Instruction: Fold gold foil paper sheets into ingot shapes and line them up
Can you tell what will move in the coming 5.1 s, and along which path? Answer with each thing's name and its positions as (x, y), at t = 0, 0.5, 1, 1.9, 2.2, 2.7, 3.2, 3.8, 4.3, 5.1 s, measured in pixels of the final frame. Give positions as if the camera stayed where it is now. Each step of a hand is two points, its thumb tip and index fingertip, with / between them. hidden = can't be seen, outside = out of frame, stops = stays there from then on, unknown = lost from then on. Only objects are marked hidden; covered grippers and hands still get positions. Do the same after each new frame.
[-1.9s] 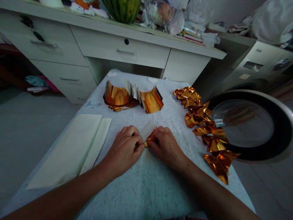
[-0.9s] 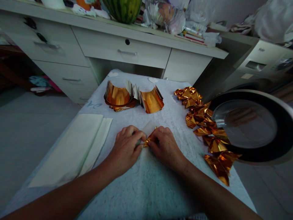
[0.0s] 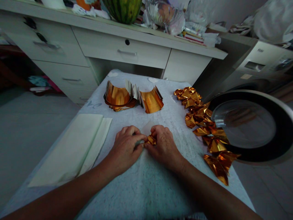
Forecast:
left hand: (141, 143)/(148, 141) (140, 143)/(148, 141) (140, 143)/(148, 141) (140, 144)/(148, 141) (140, 144)/(147, 141) (143, 144)/(148, 141) (145, 142)/(147, 142) (145, 142)/(155, 134) (143, 142)/(154, 138) (144, 142)/(153, 134)
right hand: (148, 143)/(150, 134) (152, 142)/(149, 130) (156, 142)/(148, 130) (150, 143)/(150, 125) (150, 143)/(149, 125) (153, 144)/(151, 124) (159, 130)/(159, 127) (157, 133)/(155, 130) (161, 134)/(153, 132) (158, 132)/(156, 126)

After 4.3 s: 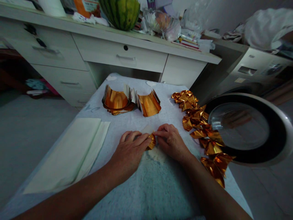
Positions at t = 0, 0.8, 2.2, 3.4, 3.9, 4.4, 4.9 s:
partly folded gold foil sheet: (150, 140) (150, 140) (148, 139) (144, 130) (144, 135) (142, 137) (142, 138)
left hand: (141, 146)/(152, 141) (142, 146)/(151, 138) (141, 144)/(142, 128) (138, 135)/(141, 123) (138, 136)/(144, 126) (135, 136)/(146, 130) (138, 136)/(148, 132)
right hand: (158, 137)/(151, 135) (155, 135)/(154, 129) (158, 138)/(158, 138) (151, 140)/(152, 133) (155, 148)/(149, 142) (149, 148)/(142, 150) (146, 152)/(142, 153)

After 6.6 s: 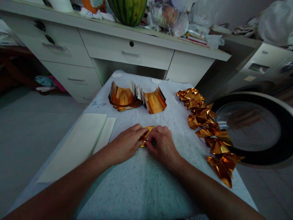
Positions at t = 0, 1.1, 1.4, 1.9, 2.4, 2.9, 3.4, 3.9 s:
right hand: (148, 142)/(149, 143) (149, 141)/(149, 142) (149, 142)/(149, 142) (150, 142)/(149, 140) (151, 142)/(148, 141) (148, 143)/(148, 141) (145, 143)/(148, 140) (150, 143)/(148, 134)

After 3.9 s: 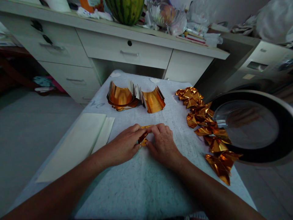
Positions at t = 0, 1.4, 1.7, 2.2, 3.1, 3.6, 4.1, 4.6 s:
partly folded gold foil sheet: (144, 137) (146, 136) (149, 138) (153, 131) (147, 131) (145, 136) stops
left hand: (139, 143)/(147, 139) (141, 142)/(142, 134) (141, 143)/(140, 140) (144, 136)/(144, 135) (137, 126)/(140, 124) (137, 129)/(142, 129) (137, 133)/(143, 133) (135, 140)/(141, 143)
right hand: (149, 142)/(147, 133) (156, 136)/(154, 133) (156, 133)/(157, 132) (162, 126)/(162, 126) (156, 133)/(156, 133) (156, 138)/(150, 139) (154, 145)/(148, 142) (149, 150)/(146, 147)

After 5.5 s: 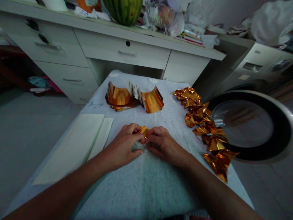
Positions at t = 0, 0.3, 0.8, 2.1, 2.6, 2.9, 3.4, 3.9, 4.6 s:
left hand: (140, 151)/(143, 146) (141, 148)/(143, 147) (142, 146)/(144, 147) (140, 142)/(141, 145) (140, 142)/(141, 145) (140, 141)/(141, 144) (139, 141)/(143, 140) (139, 141)/(144, 142) (138, 143)/(143, 142)
right hand: (149, 148)/(145, 145) (148, 144)/(145, 145) (150, 145)/(148, 146) (151, 139)/(147, 139) (151, 140)/(147, 141) (150, 142)/(147, 140) (150, 142)/(147, 142) (150, 141)/(147, 143) (145, 143)/(144, 140)

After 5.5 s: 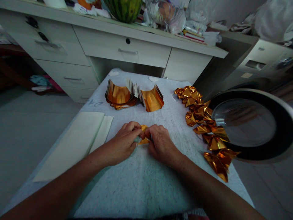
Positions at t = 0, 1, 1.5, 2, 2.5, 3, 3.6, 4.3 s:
partly folded gold foil sheet: (144, 136) (144, 136) (142, 135) (141, 133) (145, 132) stops
left hand: (134, 142)/(143, 140) (134, 143)/(143, 140) (135, 132)/(141, 131) (134, 130)/(139, 130) (137, 135)/(141, 137) (134, 138)/(141, 138) (140, 135)/(141, 137) (139, 134)/(138, 139)
right hand: (155, 144)/(146, 139) (152, 143)/(146, 138) (149, 142)/(145, 142) (148, 142)/(145, 142) (155, 138)/(151, 138) (153, 138)/(150, 139) (155, 136)/(150, 136) (154, 135)/(152, 136)

